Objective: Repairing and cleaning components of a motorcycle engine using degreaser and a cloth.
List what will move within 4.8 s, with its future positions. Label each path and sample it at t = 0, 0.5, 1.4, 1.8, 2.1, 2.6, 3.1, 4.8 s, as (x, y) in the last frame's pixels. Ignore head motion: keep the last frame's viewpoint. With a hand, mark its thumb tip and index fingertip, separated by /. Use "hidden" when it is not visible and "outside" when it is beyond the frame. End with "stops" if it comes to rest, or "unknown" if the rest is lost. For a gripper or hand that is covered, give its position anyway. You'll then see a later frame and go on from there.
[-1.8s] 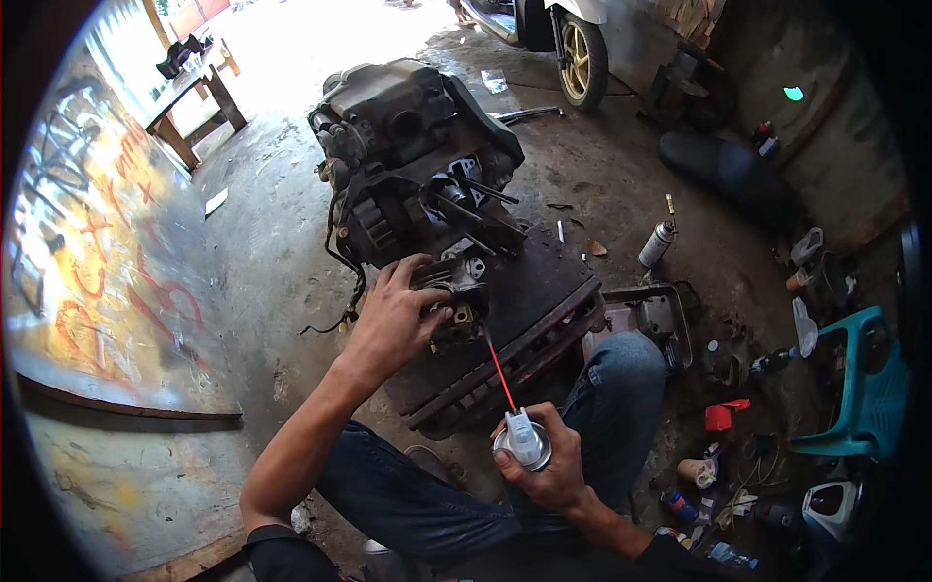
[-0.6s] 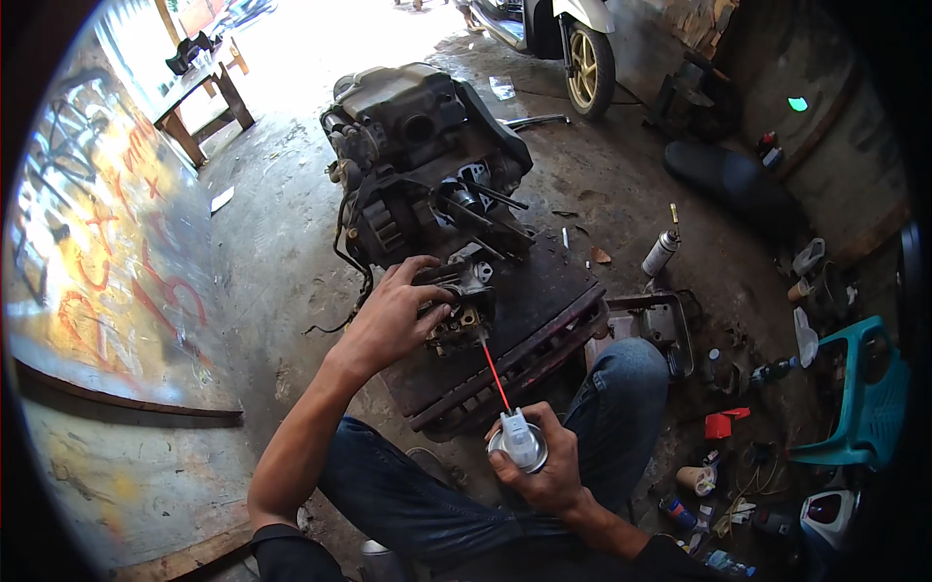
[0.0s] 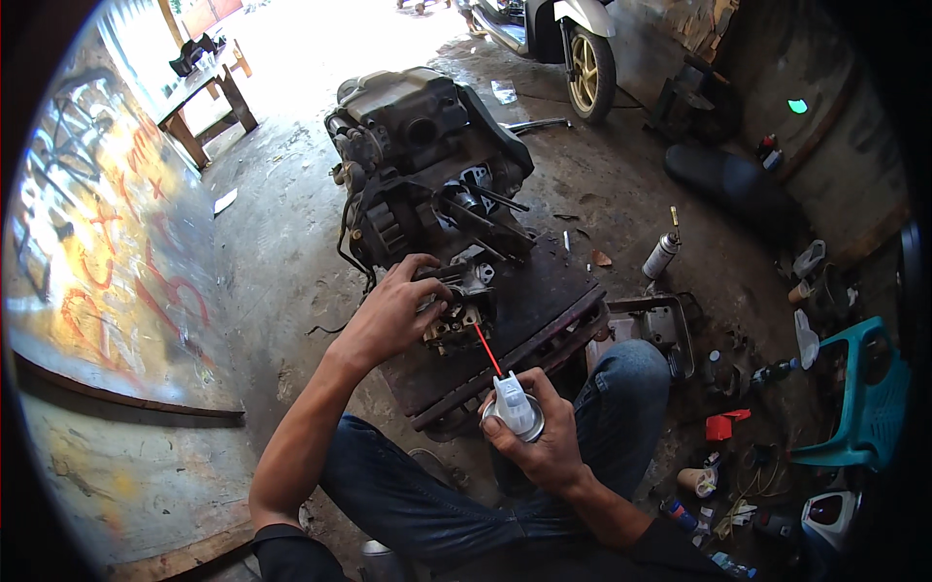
aerosol can with red straw: (513, 416) (515, 417) (482, 431) (469, 426) (477, 438) (516, 442) (497, 436) (523, 456)
left hand: (443, 311)/(446, 298) (442, 310)/(444, 298) (443, 306)/(445, 295) (425, 280)/(430, 272) (418, 282)/(424, 269) (445, 278)/(441, 252) (479, 276)/(458, 261) (403, 278)/(417, 288)
right hand: (481, 424)/(501, 397) (482, 425)/(504, 397) (446, 444)/(468, 410) (438, 438)/(460, 407) (444, 450)/(465, 420) (480, 453)/(504, 424) (462, 448)/(484, 417) (482, 468)/(504, 430)

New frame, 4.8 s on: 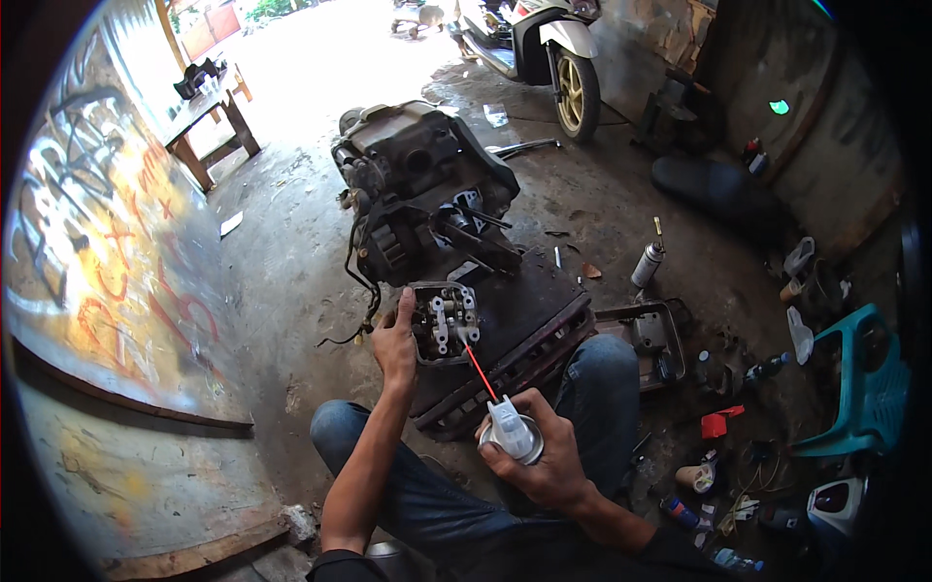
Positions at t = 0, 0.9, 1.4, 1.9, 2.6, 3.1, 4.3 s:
aerosol can with red straw: (513, 439) (493, 435) (501, 437) (503, 420) (498, 414) (497, 413) (471, 433)
metal engine cylinder head: (443, 322) (436, 310) (430, 311) (433, 313) (433, 317) (435, 318) (414, 318)
left hand: (405, 293)/(418, 303) (392, 296)/(415, 293) (383, 295)/(405, 297) (388, 293)/(401, 293) (389, 295)/(405, 298) (393, 296)/(406, 302) (369, 298)/(395, 297)
right hand: (477, 450)/(496, 418) (454, 447)/(478, 414) (468, 446)/(489, 422) (473, 427)/(492, 405) (473, 419)/(487, 400) (474, 417)/(488, 398) (444, 440)/(466, 412)

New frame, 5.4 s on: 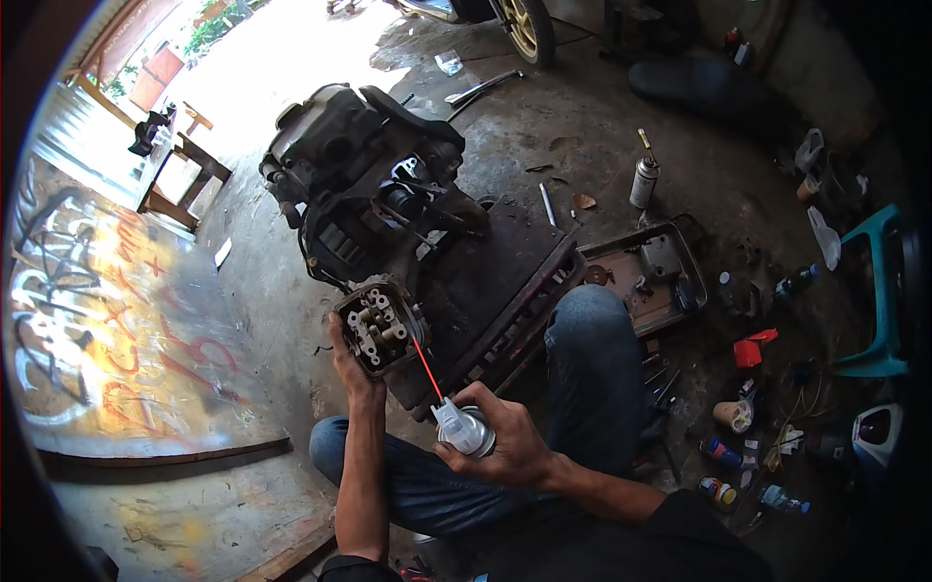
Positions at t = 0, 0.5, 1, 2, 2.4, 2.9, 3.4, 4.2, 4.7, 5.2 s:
aerosol can with red straw: (466, 432) (465, 419) (467, 421) (464, 418) (470, 420) (485, 410) (460, 405) (437, 394) (446, 390) (449, 398)
metal engine cylinder head: (379, 324) (381, 330) (381, 329) (378, 345) (374, 340) (385, 321) stops
left hand: (330, 319)/(359, 303) (334, 318)/(363, 305) (332, 317)/(362, 305) (344, 304)/(359, 314) (355, 295)/(350, 305) (378, 298)/(356, 290) (393, 305)/(358, 285) (390, 301)/(360, 290) (395, 306)/(363, 292) (401, 304)/(369, 290)
right hand: (435, 452)/(450, 411) (436, 440)/(451, 402) (438, 439)/(454, 405) (441, 435)/(452, 401) (448, 437)/(457, 402) (458, 426)/(469, 393) (428, 420)/(446, 385) (406, 405)/(426, 373) (419, 400)/(439, 369) (422, 409)/(439, 378)

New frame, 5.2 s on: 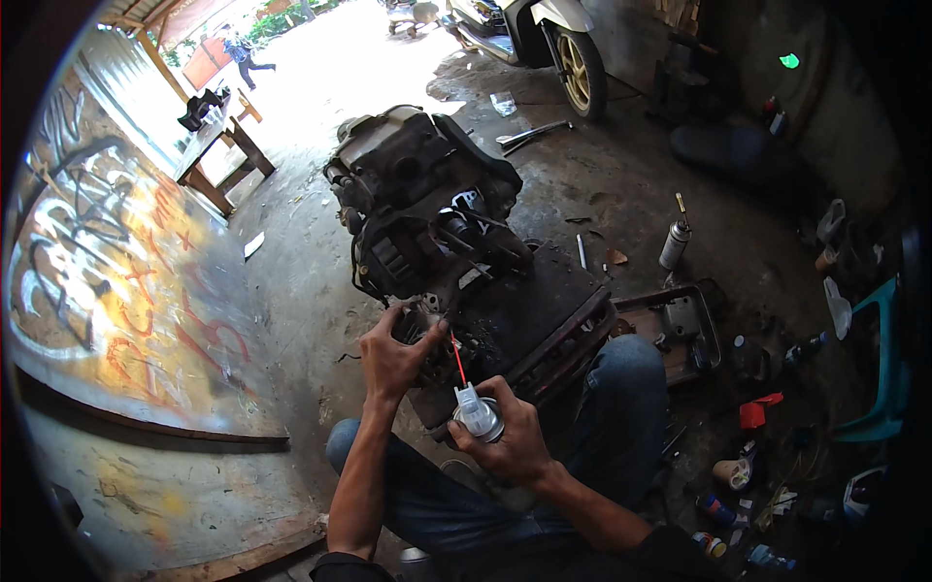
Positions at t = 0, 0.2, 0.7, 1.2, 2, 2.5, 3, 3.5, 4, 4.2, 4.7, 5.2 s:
aerosol can with red straw: (479, 419) (483, 416) (473, 423) (495, 422) (497, 424) (497, 434) (487, 432) (498, 434) (493, 454) (484, 463) (470, 467) (475, 469)
metal engine cylinder head: (428, 339) (428, 339) (432, 338) (428, 335) (424, 334) (422, 333) (426, 334) (420, 333) (410, 332) stops
left hand: (443, 325)/(411, 307) (445, 325)/(415, 310) (443, 322)/(413, 309) (435, 319)/(402, 304) (430, 319)/(399, 302) (425, 318)/(395, 300) (429, 321)/(396, 302) (425, 318)/(394, 301) (397, 303)/(388, 307) stops
right hand: (451, 426)/(472, 400) (455, 421)/(477, 397) (446, 430)/(469, 401) (466, 427)/(488, 402) (465, 433)/(491, 403) (465, 443)/(488, 414) (455, 441)/(477, 410) (465, 444)/(489, 413) (462, 466)/(482, 434) (452, 476)/(474, 439) (440, 480)/(460, 445) (444, 482)/(464, 444)

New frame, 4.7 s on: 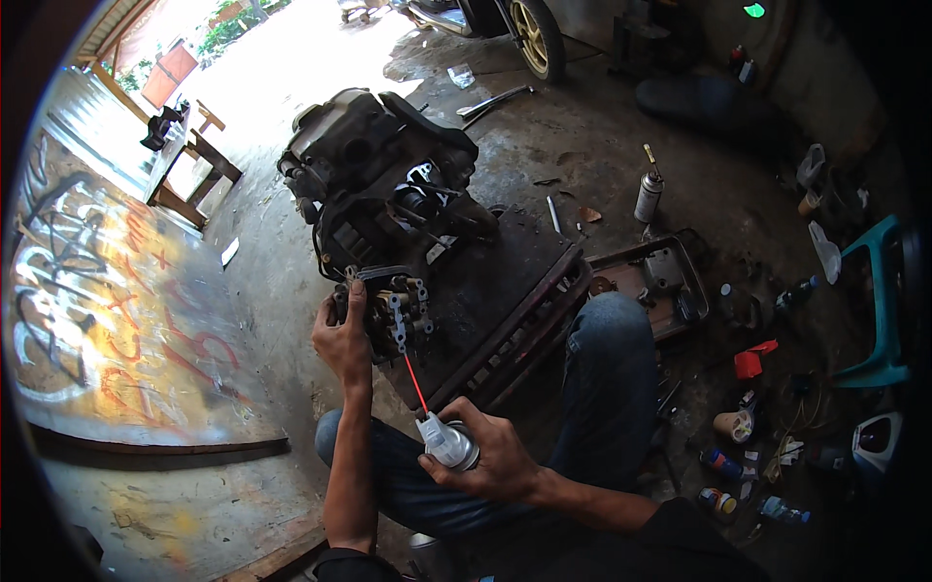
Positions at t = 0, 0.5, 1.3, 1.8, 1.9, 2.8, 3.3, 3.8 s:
aerosol can with red straw: (451, 445) (456, 447) (453, 430) (470, 418) (472, 426) (458, 418) stops
left hand: (357, 284)/(353, 294) (364, 283)/(356, 292) (390, 290)/(365, 290) stops
right hand: (423, 462)/(438, 424) (425, 464)/(441, 423) (421, 448)/(441, 407) (440, 434)/(460, 398) (441, 440)/(460, 403) (424, 435)/(447, 397) (426, 425)/(446, 391) (423, 433)/(445, 398)

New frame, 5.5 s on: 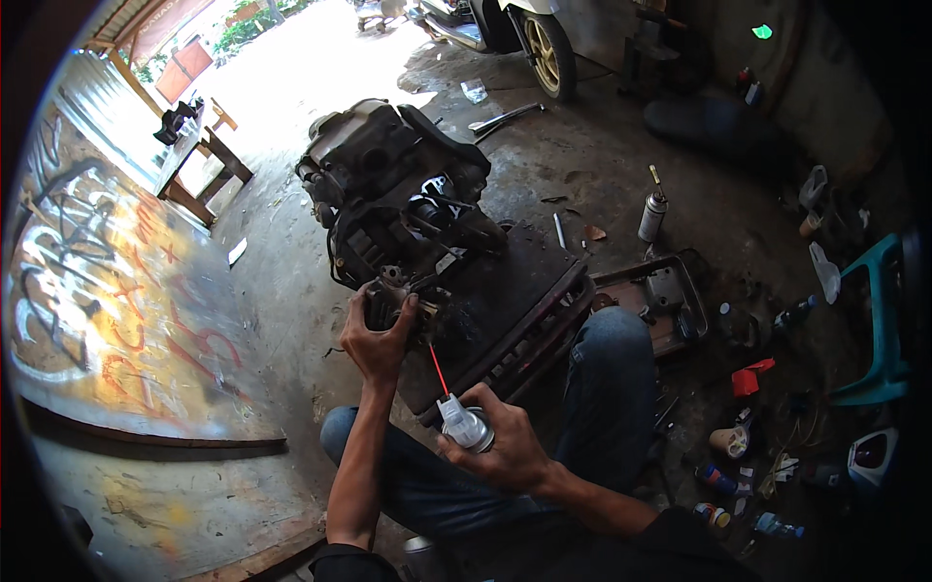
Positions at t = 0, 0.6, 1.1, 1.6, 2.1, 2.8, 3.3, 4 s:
aerosol can with red straw: (467, 429) (478, 421) (476, 418) (490, 403) (495, 395) (496, 397) (501, 381) (509, 406)
left hand: (410, 297)/(373, 285) (415, 293)/(385, 282) (401, 292)/(381, 283) (393, 288)/(383, 285) (391, 290)/(386, 284) (394, 290)/(387, 282) (400, 289)/(390, 284) (399, 304)/(384, 275)
right hand: (437, 445)/(457, 411) (448, 433)/(467, 403) (449, 429)/(467, 399) (461, 413)/(480, 388) (466, 403)/(485, 380) (470, 404)/(487, 383) (474, 386)/(492, 365) (479, 417)/(494, 390)

